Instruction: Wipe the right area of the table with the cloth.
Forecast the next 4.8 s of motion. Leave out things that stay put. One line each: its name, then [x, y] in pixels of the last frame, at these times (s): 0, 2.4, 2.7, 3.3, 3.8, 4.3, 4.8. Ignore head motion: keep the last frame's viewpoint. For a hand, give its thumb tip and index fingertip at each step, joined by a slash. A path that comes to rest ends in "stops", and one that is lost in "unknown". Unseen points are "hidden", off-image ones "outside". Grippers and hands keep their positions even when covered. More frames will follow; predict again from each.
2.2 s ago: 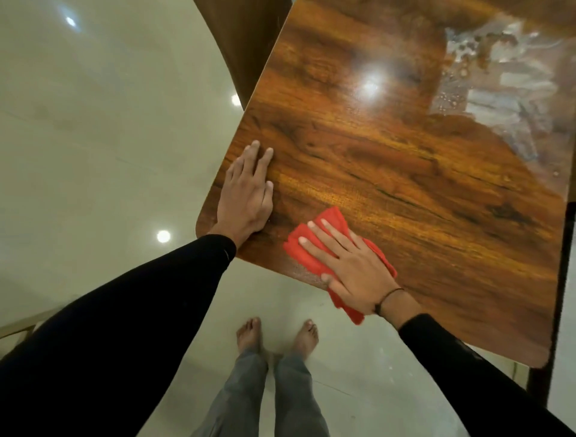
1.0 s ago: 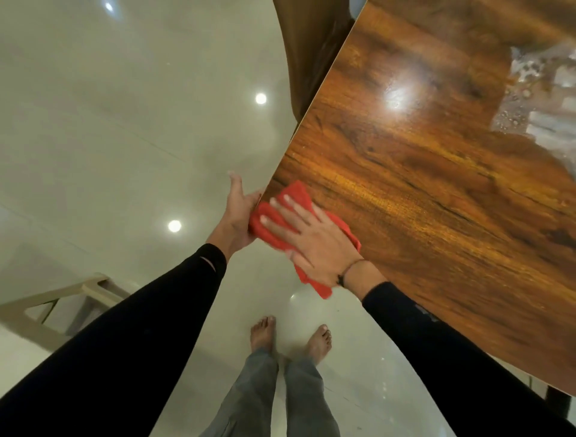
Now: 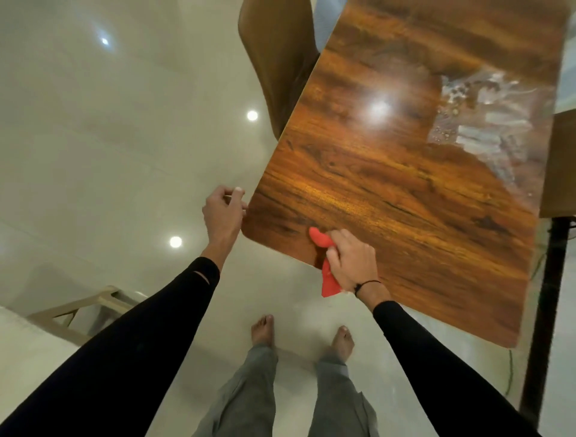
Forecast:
red cloth: [329, 258] outside [567, 152] [480, 161] [469, 158] [456, 103] [472, 153]
left hand: [238, 191]/[242, 197] outside [566, 147]/[542, 154] [487, 167]/[466, 169] [470, 195]/[448, 197] stops

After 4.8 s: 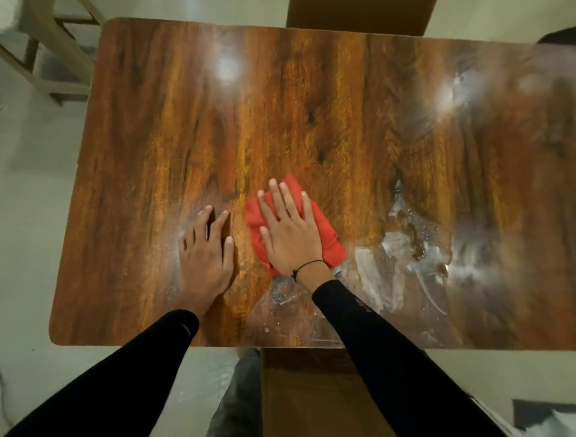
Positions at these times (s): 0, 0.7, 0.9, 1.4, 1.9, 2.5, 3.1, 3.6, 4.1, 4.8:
red cloth: [292, 227] [407, 207] [385, 212] [356, 240] [311, 229] [286, 284] [322, 283] [327, 313] [395, 261] [457, 265]
left hand: [227, 237]/[220, 214] [231, 236]/[222, 214] [233, 236]/[223, 213] [233, 235]/[225, 213] [230, 235]/[225, 212] [217, 235]/[222, 220] [231, 243]/[221, 220] [282, 251]/[288, 239] [315, 260]/[317, 239] [357, 277]/[349, 246]
right hand: [263, 223]/[267, 187] [397, 188]/[425, 169] [373, 192]/[403, 173] [324, 251]/[315, 213] [283, 219]/[291, 182] [254, 294]/[235, 266] [296, 281]/[279, 255] [300, 320]/[287, 288] [373, 245]/[387, 214] [428, 256]/[427, 223]

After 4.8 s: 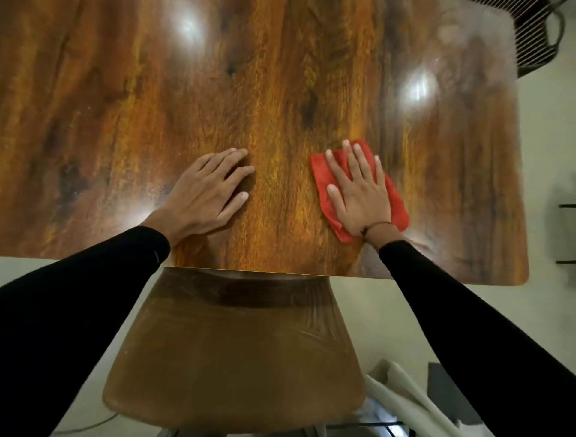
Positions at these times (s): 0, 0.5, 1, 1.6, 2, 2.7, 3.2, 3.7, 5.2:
red cloth: [356, 191] [351, 236] [381, 159] [426, 211] [402, 164] [486, 197] [512, 214] [508, 135] [500, 93]
left hand: [248, 190]/[247, 162] [284, 158]/[285, 132] [288, 159]/[285, 131] [294, 158]/[289, 132] [303, 163]/[290, 136] [421, 154]/[413, 136] [422, 155]/[410, 137] [423, 159]/[410, 137] [432, 66]/[416, 38]
right hand: [329, 180]/[332, 147] [317, 243]/[319, 203] [356, 143]/[369, 114] [398, 205]/[410, 170] [380, 152]/[393, 119] [472, 182]/[483, 157] [494, 204]/[503, 177] [499, 119]/[517, 101] [496, 75]/[515, 60]

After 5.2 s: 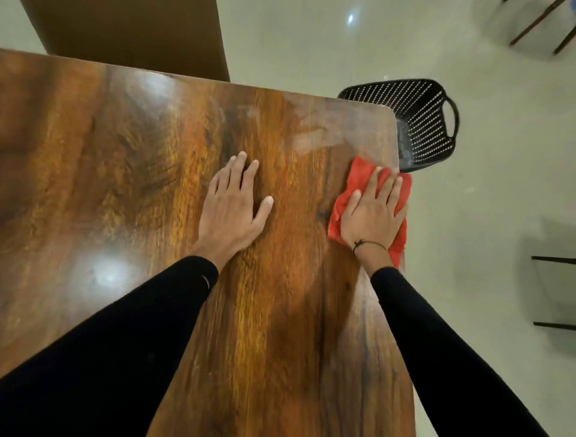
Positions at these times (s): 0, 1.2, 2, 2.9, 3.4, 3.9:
red cloth: [371, 209] [363, 141] [288, 139] [353, 233] [345, 392] [316, 419]
left hand: [268, 193]/[250, 159] [269, 190]/[251, 156] [241, 173]/[215, 145] [238, 178]/[224, 154] [317, 350]/[306, 335] outside
right hand: [361, 191]/[386, 169] [350, 123]/[372, 105] [267, 136]/[261, 106] [341, 214]/[361, 190] unknown

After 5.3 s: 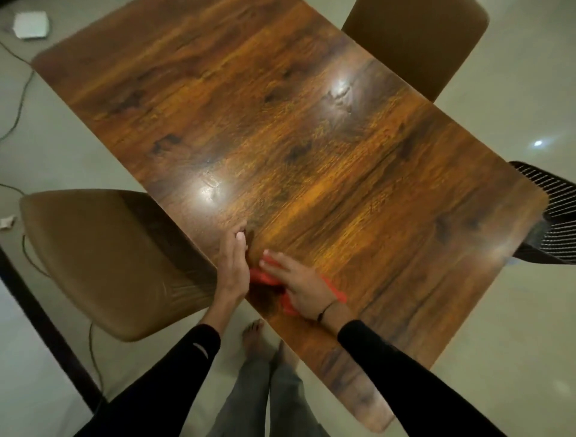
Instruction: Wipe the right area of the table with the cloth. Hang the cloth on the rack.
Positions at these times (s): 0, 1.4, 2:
red cloth: [295, 287] [287, 406] outside
left hand: [239, 234]/[248, 225] [276, 416]/[247, 398] outside
right hand: [284, 282]/[260, 261] [294, 391]/[283, 350] outside

